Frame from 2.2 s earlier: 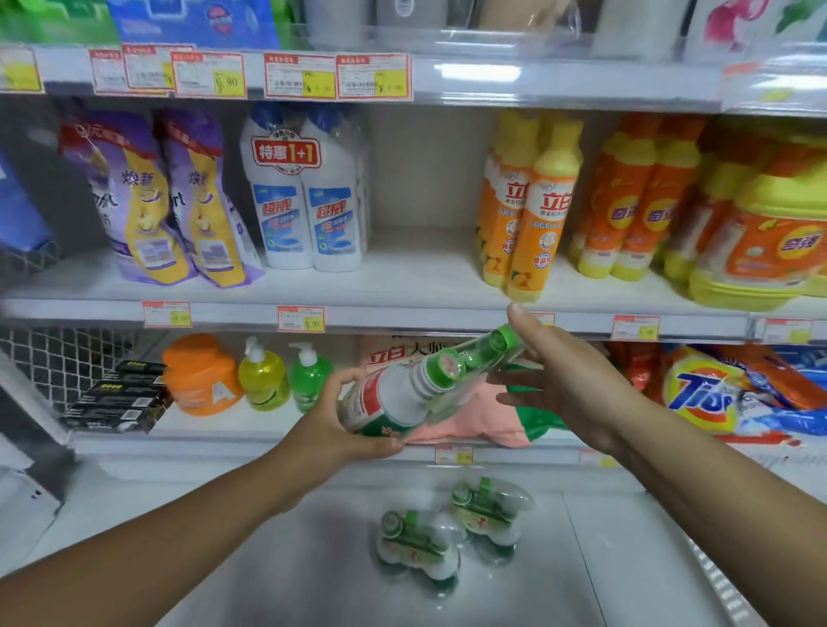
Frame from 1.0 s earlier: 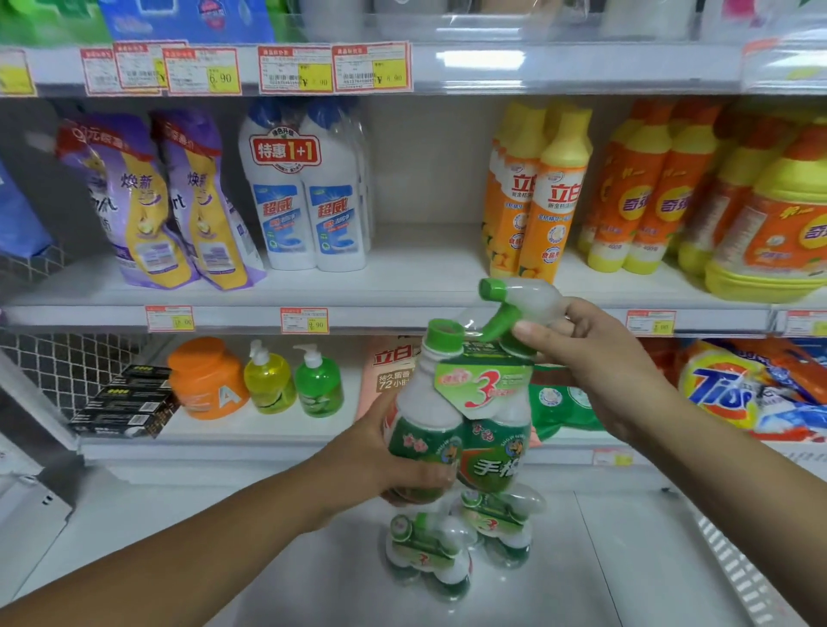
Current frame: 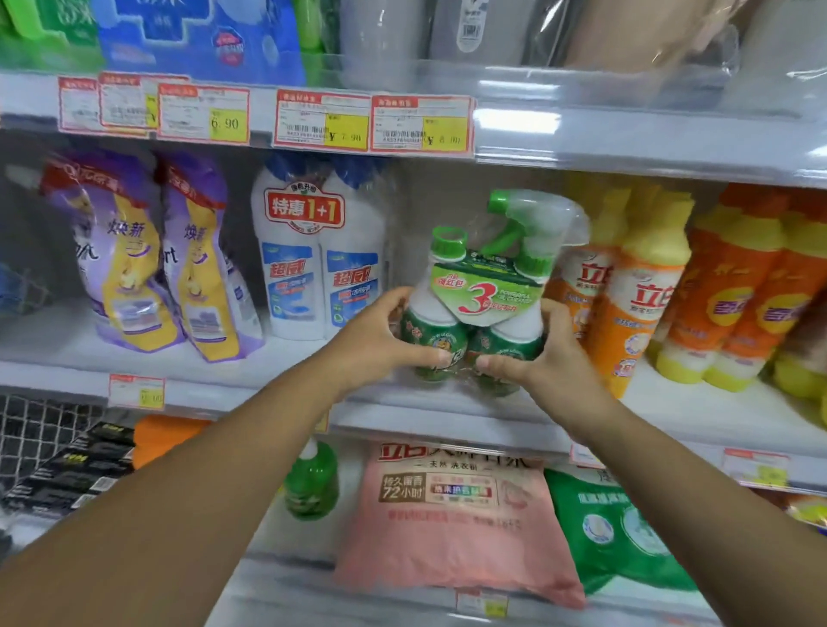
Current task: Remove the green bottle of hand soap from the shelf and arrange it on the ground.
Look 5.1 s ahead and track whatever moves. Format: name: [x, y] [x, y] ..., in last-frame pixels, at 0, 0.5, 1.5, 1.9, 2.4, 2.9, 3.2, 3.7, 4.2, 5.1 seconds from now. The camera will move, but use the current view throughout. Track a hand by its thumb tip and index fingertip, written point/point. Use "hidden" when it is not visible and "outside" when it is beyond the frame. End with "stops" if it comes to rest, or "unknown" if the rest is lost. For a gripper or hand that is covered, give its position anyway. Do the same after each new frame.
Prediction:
green and white spray bottle twin pack: [481, 295] [459, 275] [453, 284] [453, 284] [453, 284] [453, 284] [453, 284] [453, 284] hidden hidden
green and white spray bottle twin pack: outside outside outside outside outside [455, 572] [464, 374] [466, 301] [457, 281] [449, 266]
left hand: [449, 364]/[427, 297] [428, 373]/[413, 331] [415, 370]/[406, 350] outside/[366, 594] outside outside/[388, 558] [433, 463]/[404, 375] [445, 365]/[421, 317] [416, 396]/[396, 375] [421, 549]/[415, 500]
right hand: [479, 364]/[518, 307] [461, 320]/[486, 287] [456, 321]/[476, 310] outside outside outside/[509, 518] [470, 477]/[502, 384] [473, 370]/[493, 310] [468, 332]/[498, 292] [535, 522]/[526, 489]

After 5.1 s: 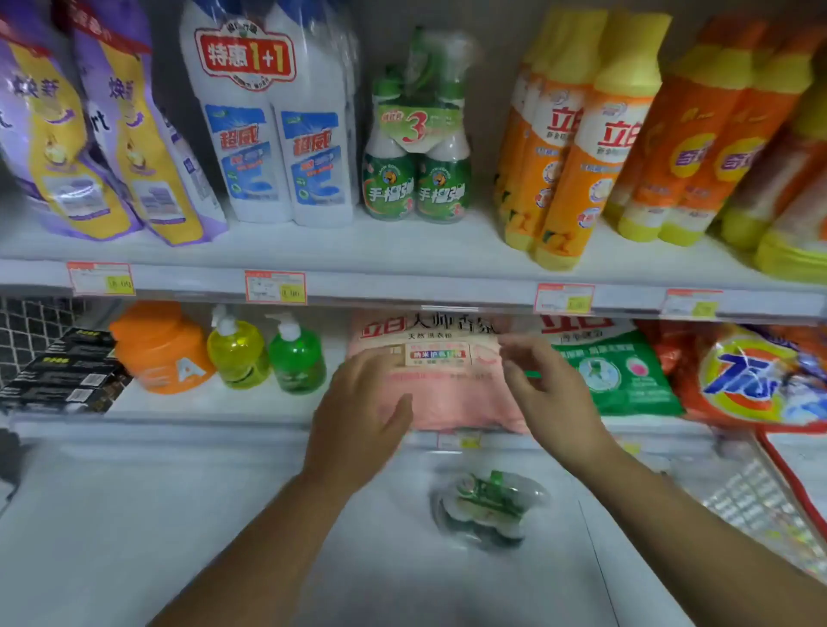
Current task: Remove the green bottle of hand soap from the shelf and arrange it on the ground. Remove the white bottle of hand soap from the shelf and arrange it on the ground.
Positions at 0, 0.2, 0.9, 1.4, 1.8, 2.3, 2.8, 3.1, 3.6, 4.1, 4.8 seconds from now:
green and white spray bottle twin pack: [485, 509] [485, 509] [471, 502] [454, 257] [428, 165] [430, 167] [423, 166] stops
white bottle twin pack with blue caps: [274, 114] [274, 114] [274, 114] [274, 114] [274, 114] [274, 114] [280, 117] [292, 122] [295, 143] [328, 247] [466, 374]
left hand: [404, 395]/[396, 360] [424, 532]/[421, 481] [452, 592]/[433, 487] [421, 343]/[382, 244] [406, 237]/[375, 168] [409, 230]/[362, 193] [273, 203]/[233, 154] [276, 187]/[228, 141] [235, 182]/[182, 117] [239, 379]/[252, 301] [377, 520]/[361, 425]
right hand: [504, 365]/[496, 340] [514, 511]/[516, 434] [514, 480]/[506, 446] [458, 349]/[490, 253] [438, 232]/[467, 164] [442, 223]/[471, 171] [296, 194]/[318, 111] [308, 182]/[340, 125] [288, 189]/[320, 158] [370, 299]/[382, 274] [668, 209]/[553, 238]

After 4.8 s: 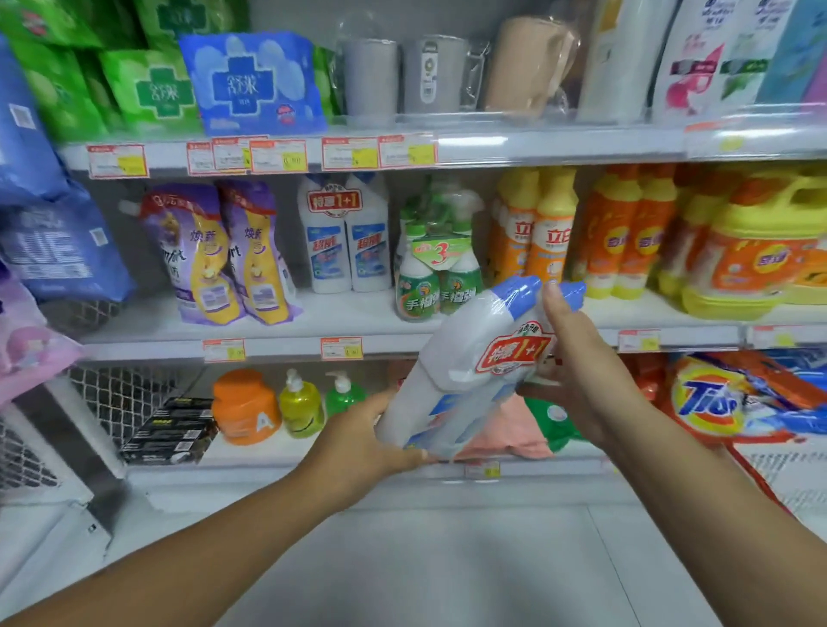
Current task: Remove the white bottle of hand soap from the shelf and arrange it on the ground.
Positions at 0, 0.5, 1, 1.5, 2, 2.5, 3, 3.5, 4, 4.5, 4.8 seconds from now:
white bottle twin pack with blue caps: [476, 372] [487, 408] [459, 446] [452, 435] [448, 482] [448, 520] [444, 513] stops
white bottle twin pack with blue caps: [345, 233] [345, 233] [345, 233] [345, 233] [345, 233] [345, 233] [345, 233] [345, 233] [336, 229] [327, 240] [327, 244]
left hand: [434, 458]/[421, 405] [430, 483]/[423, 414] [412, 513]/[397, 432] [381, 494]/[393, 456] [423, 466]/[425, 428] [423, 503]/[429, 481] [415, 463]/[413, 450] [346, 335]/[337, 324] [341, 334]/[336, 322] [319, 337]/[311, 320] [309, 326]/[297, 307]
right hand: [543, 284]/[511, 298] [540, 337]/[528, 311] [507, 402]/[487, 364] [496, 377]/[488, 361] [454, 435]/[488, 433] [457, 501]/[477, 493] [446, 464]/[455, 459] [358, 290]/[365, 268] [346, 252]/[388, 233] [335, 264]/[349, 255] [344, 264]/[354, 259]

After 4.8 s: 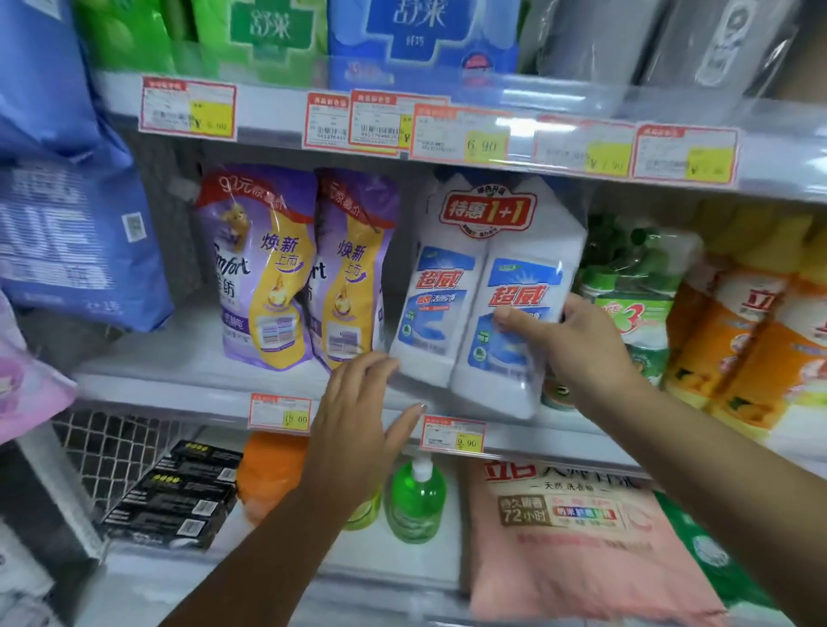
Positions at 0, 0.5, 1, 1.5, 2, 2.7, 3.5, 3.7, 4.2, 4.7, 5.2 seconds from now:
white bottle twin pack with blue caps: [485, 284] [690, 472] outside outside outside outside outside outside stops
left hand: [420, 402]/[398, 364] [555, 584]/[526, 490] outside outside outside outside outside [563, 599]/[558, 573] [422, 390]/[420, 380] stops
right hand: [497, 317]/[505, 310] [682, 541]/[657, 481] outside outside outside outside outside outside [480, 317]/[487, 293] [461, 290]/[500, 280] [450, 301]/[469, 287]

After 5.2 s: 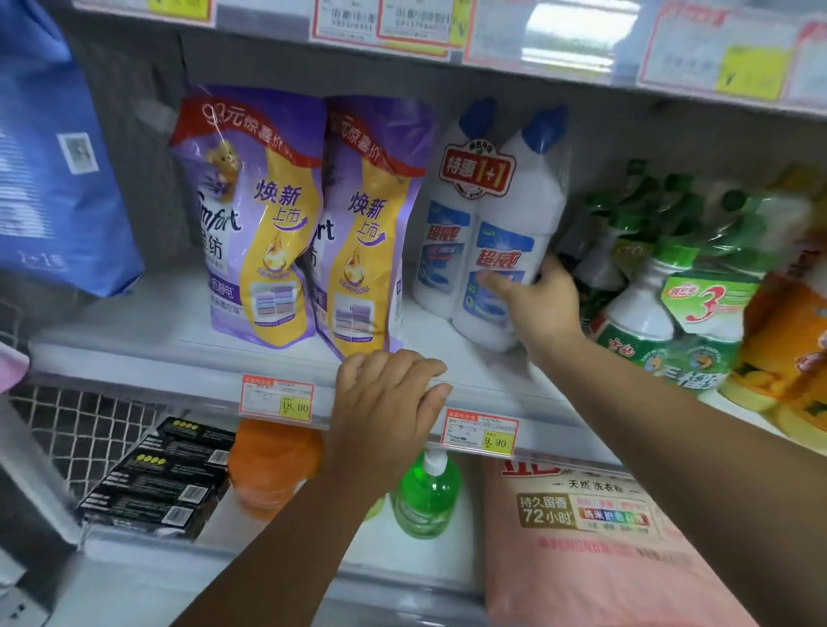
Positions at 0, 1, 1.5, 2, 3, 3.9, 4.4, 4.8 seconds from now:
white bottle twin pack with blue caps: [488, 226] hidden hidden outside outside outside outside outside
left hand: [442, 378]/[439, 367] outside outside outside outside outside outside/[392, 565] [482, 413]/[462, 365]
right hand: [478, 273]/[501, 258] outside outside outside outside outside outside/[472, 623] [567, 370]/[552, 336]

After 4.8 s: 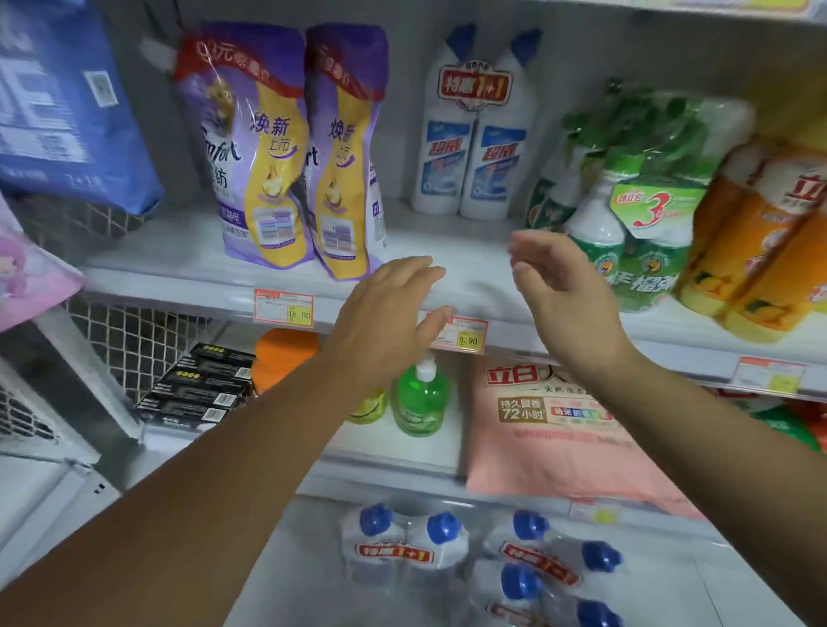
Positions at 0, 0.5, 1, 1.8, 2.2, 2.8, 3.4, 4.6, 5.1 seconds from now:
white bottle twin pack with blue caps: [472, 127] [467, 131] [464, 133] [477, 164] [629, 317] outside outside [721, 546] [528, 156]
left hand: [449, 307]/[437, 274] [424, 286]/[416, 282] [423, 289]/[414, 285] [415, 276]/[402, 244] [485, 419]/[476, 361] [559, 587]/[538, 459] outside/[572, 523] [538, 590]/[514, 479] [461, 264]/[427, 210]

